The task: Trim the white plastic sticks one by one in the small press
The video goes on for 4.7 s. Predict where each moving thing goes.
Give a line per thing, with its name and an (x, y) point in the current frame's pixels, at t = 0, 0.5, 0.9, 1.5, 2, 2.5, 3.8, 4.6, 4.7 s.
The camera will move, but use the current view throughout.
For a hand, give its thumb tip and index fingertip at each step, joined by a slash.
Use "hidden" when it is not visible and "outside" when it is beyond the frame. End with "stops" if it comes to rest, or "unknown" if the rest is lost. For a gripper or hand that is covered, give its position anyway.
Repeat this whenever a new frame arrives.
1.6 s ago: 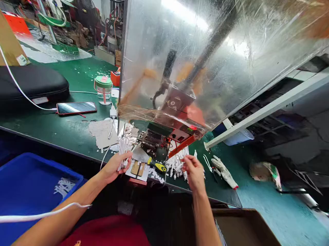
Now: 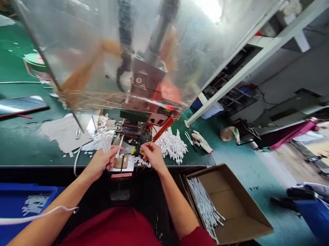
bundle of white plastic sticks: (106, 150) (110, 146) (97, 155) (92, 162) (93, 160) (94, 161) (111, 147) (89, 159) (89, 159)
white plastic stick: hidden hidden hidden (176, 150) (125, 147) (121, 147) (120, 150) hidden hidden
left hand: (121, 146)/(123, 149) (124, 142)/(121, 151) (112, 149)/(111, 155) (106, 152)/(106, 153) (105, 149)/(107, 155) (106, 150)/(108, 156) (126, 147)/(119, 155) (101, 148)/(98, 158) (102, 148)/(96, 159)
right hand: (143, 144)/(143, 147) (182, 143)/(180, 143) (185, 143)/(183, 143) (172, 145)/(174, 147) (124, 144)/(127, 151) (121, 143)/(124, 149) (183, 140)/(184, 141) (125, 142)/(127, 149) (125, 142)/(127, 149)

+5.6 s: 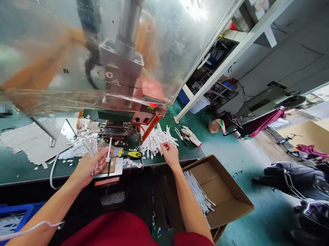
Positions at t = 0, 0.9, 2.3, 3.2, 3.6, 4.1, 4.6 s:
bundle of white plastic sticks: (93, 153) (74, 165) (91, 154) (90, 158) (77, 166) (72, 168) (76, 166)
white plastic stick: hidden (150, 149) (110, 150) (103, 152) hidden hidden hidden
white plastic stick: hidden hidden hidden (171, 128) (153, 144) (114, 152) (112, 151)
left hand: (109, 147)/(110, 152) (86, 155)/(88, 150) (109, 148)/(110, 152) (106, 153)/(102, 161) (91, 155)/(94, 158) (87, 156)/(87, 160) (89, 154)/(87, 164)
right hand: (161, 146)/(160, 148) (149, 144)/(152, 147) (127, 146)/(128, 149) (170, 130)/(170, 129) (150, 142)/(150, 143) (112, 143)/(115, 151) (111, 143)/(113, 150)

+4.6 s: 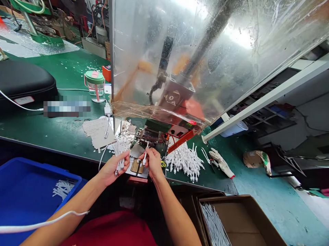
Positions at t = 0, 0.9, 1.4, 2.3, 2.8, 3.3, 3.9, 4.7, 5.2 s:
bundle of white plastic sticks: (120, 159) (136, 153) (131, 154) (120, 158) (134, 152) (138, 152) (135, 154) (122, 156) (135, 152)
white plastic stick: hidden hidden (200, 149) (147, 154) (145, 154) (147, 153) (145, 154) hidden hidden
white plastic stick: hidden hidden hidden hidden hidden hidden (199, 148) (149, 154) (149, 155)
left hand: (130, 151)/(127, 159) (147, 153)/(143, 159) (143, 155)/(137, 161) (130, 153)/(131, 157) (146, 152)/(144, 155) (150, 152)/(147, 156) (146, 155)/(139, 162) (133, 152)/(132, 156) (147, 153)/(145, 155)
right hand: (147, 147)/(146, 154) (200, 156)/(199, 157) (198, 150)/(198, 152) (148, 148)/(149, 154) (148, 149)/(148, 154) (198, 152)/(197, 154) (198, 151)/(198, 152) (149, 150)/(150, 156) (150, 149)/(151, 156)

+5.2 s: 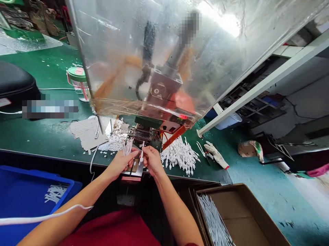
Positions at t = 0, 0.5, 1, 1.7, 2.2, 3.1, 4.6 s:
bundle of white plastic sticks: (127, 151) (135, 149) (131, 148) (115, 160) (112, 157) (132, 151) (113, 159)
white plastic stick: hidden hidden hidden (150, 157) (144, 153) (143, 153) hidden
left hand: (139, 151)/(139, 153) (147, 150)/(143, 155) (144, 151)/(138, 156) (125, 152)/(124, 157) (123, 153)/(123, 156) (144, 151)/(143, 153) (126, 156)/(126, 161)
right hand: (143, 147)/(144, 154) (193, 150)/(191, 151) (195, 149)/(195, 149) (150, 150)/(150, 157) (144, 146)/(145, 152) (149, 148)/(149, 153) (144, 155)/(145, 162)

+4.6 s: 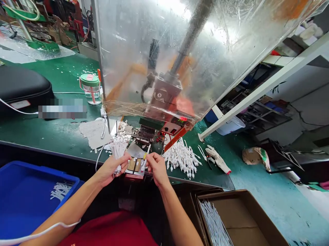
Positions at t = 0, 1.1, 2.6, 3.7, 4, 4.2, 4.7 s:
bundle of white plastic sticks: (118, 156) (96, 164) (108, 158) (124, 153) (116, 153) (114, 154) (117, 150)
white plastic stick: (147, 156) (111, 164) (122, 157) (135, 151) (133, 152) stops
left hand: (130, 154)/(130, 159) (113, 164)/(112, 167) (122, 159)/(121, 164) (136, 154)/(132, 160) (127, 152)/(128, 157) (126, 152)/(128, 157) (129, 149)/(131, 151)
right hand: (147, 154)/(147, 161) (153, 161)/(152, 152) (153, 165)/(149, 157) (134, 147)/(136, 155) (133, 144)/(136, 151) stops

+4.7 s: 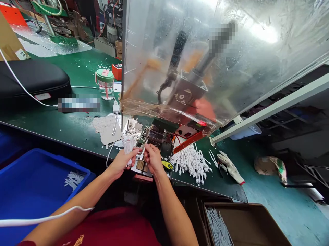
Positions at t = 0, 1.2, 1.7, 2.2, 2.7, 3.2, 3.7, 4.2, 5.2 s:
bundle of white plastic sticks: (129, 149) (133, 150) (122, 155) (124, 153) (134, 148) (139, 147) (129, 151) (125, 155) (122, 157)
white plastic stick: hidden (205, 154) (147, 151) (145, 150) (146, 149) (147, 149) (140, 149) hidden hidden
white plastic stick: hidden hidden hidden hidden hidden hidden hidden (203, 158) (148, 153)
left hand: (140, 149)/(141, 150) (145, 151)/(141, 158) (132, 151)/(134, 153) (134, 153)/(135, 155) (147, 149)/(145, 150) (151, 149)/(147, 151) (142, 153)/(140, 152) (134, 151)/(135, 151) (133, 153)/(133, 154)
right hand: (145, 143)/(147, 150) (201, 155)/(199, 155) (147, 146)/(148, 154) (146, 145)/(148, 151) (161, 154)/(160, 156) (206, 161)/(205, 162) (205, 161)/(203, 161) (203, 153)/(203, 153) (149, 147)/(149, 150)

